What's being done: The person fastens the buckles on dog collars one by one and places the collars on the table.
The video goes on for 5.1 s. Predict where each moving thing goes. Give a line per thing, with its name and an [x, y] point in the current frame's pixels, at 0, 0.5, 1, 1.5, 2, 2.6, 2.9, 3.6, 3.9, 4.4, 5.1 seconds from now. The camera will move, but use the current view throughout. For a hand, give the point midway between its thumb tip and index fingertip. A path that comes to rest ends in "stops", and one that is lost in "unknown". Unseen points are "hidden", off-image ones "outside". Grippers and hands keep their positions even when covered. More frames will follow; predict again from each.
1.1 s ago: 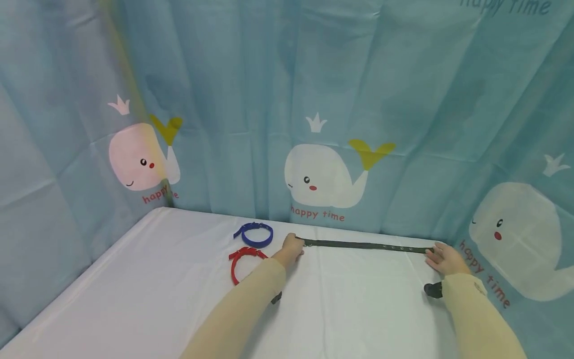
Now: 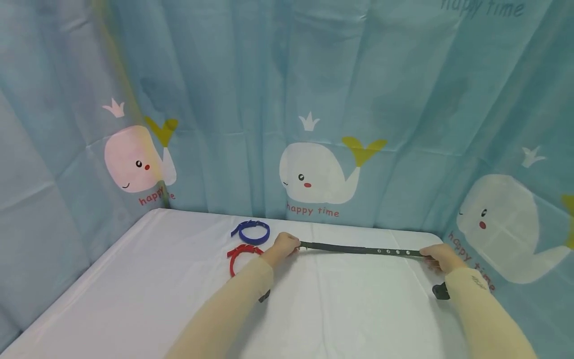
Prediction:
dark green dog collar: [361, 250] [357, 262] [347, 270] [339, 279] [328, 295] [316, 299] [309, 302] [305, 310] [302, 311] stops
left hand: [294, 245] [293, 245] [278, 243] [269, 251] [262, 252] [257, 253] [258, 252] [262, 252] [267, 254] [276, 261] [279, 262]
right hand: [422, 257] [413, 253] [403, 249] [394, 256] [384, 257] [363, 258] [350, 259] [327, 260] [316, 264] [298, 272] [293, 272]

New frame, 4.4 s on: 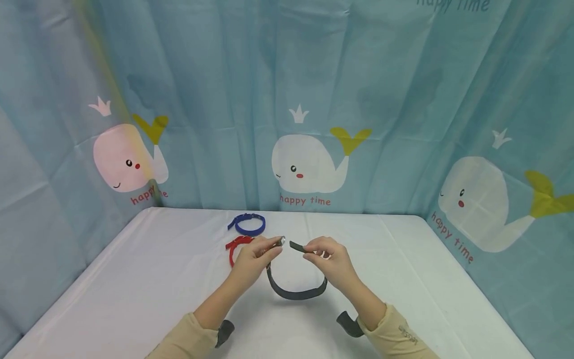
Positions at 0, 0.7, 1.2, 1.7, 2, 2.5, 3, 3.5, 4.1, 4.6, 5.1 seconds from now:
dark green dog collar: [298, 295] [299, 295] [301, 293] [294, 289] [294, 288] [292, 289] [290, 290] [294, 293] [302, 306] [300, 301] [290, 291]
left hand: [275, 247] [279, 247] [284, 251] [277, 243] [276, 242] [277, 243] [280, 246] [283, 253] [295, 265] [298, 267] [285, 257]
right hand: [297, 255] [292, 256] [294, 255] [300, 257] [301, 259] [293, 256] [290, 256] [296, 242] [280, 256] [285, 238] [299, 235]

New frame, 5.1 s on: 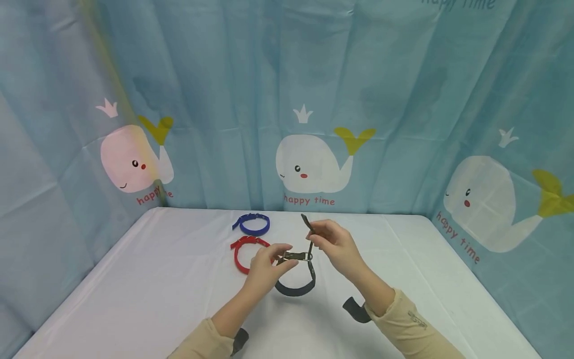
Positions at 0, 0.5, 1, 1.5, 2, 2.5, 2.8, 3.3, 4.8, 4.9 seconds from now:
dark green dog collar: [295, 291] [290, 272] [289, 258] [285, 283] [285, 298] [290, 303] [288, 304] [287, 291] stops
left hand: [289, 257] [289, 257] [290, 259] [289, 256] [291, 260] [299, 269] [298, 268] [291, 271] stops
right hand: [304, 235] [308, 252] [302, 261] [299, 255] [289, 254] [292, 245] [299, 232] [298, 245] [294, 254] [293, 256]

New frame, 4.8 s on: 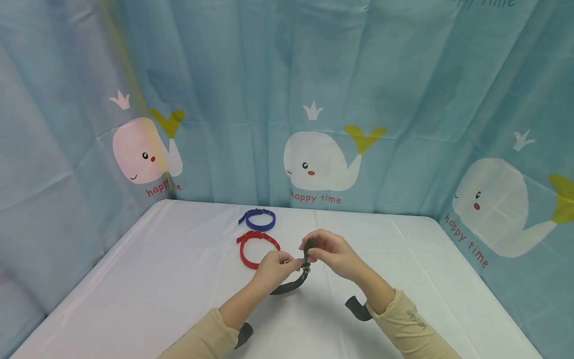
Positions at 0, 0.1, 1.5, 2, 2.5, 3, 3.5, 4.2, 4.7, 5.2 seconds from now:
dark green dog collar: [290, 286] [290, 286] [293, 281] [293, 291] [292, 291] [287, 286] [283, 292] [269, 291] [262, 305] hidden
left hand: [295, 269] [294, 270] [291, 255] [294, 259] [293, 259] [287, 257] [281, 256] [259, 249] [237, 270] unknown
right hand: [300, 251] [299, 252] [303, 250] [309, 258] [308, 258] [304, 255] [292, 257] [280, 278] [276, 279] unknown

